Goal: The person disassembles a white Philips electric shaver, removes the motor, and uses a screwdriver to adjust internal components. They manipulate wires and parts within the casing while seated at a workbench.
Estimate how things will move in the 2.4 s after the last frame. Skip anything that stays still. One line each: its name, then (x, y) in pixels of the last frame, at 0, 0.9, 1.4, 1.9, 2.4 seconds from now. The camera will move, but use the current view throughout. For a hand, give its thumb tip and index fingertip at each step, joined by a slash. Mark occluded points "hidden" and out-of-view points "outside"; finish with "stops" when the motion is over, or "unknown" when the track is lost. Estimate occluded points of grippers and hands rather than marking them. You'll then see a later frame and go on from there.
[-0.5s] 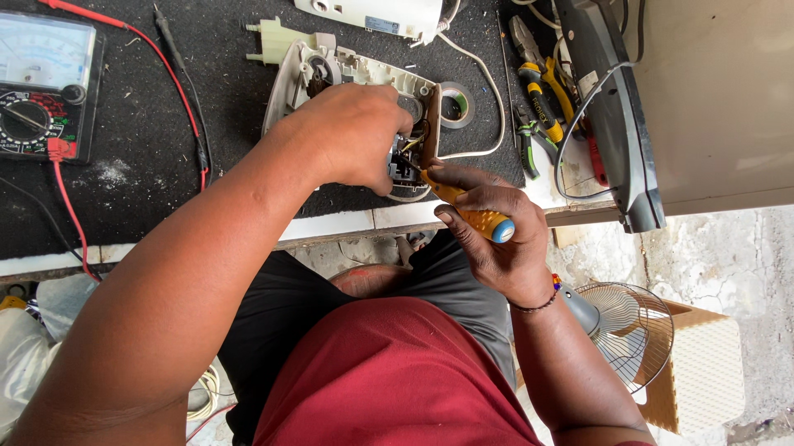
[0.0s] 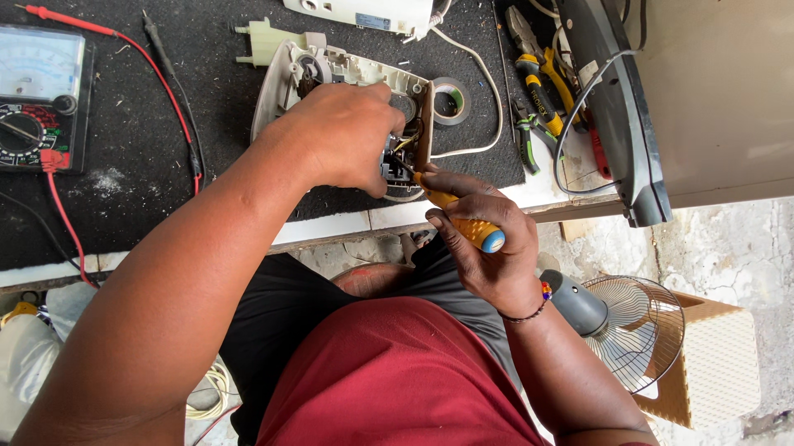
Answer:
yellow screwdriver with blue cap: (459, 217) (471, 198) (473, 198) (476, 195) (480, 192)
right hand: (433, 224)/(454, 211) (438, 194)/(459, 180) (437, 198)/(450, 191) (447, 202)/(448, 200) (455, 200)/(456, 206)

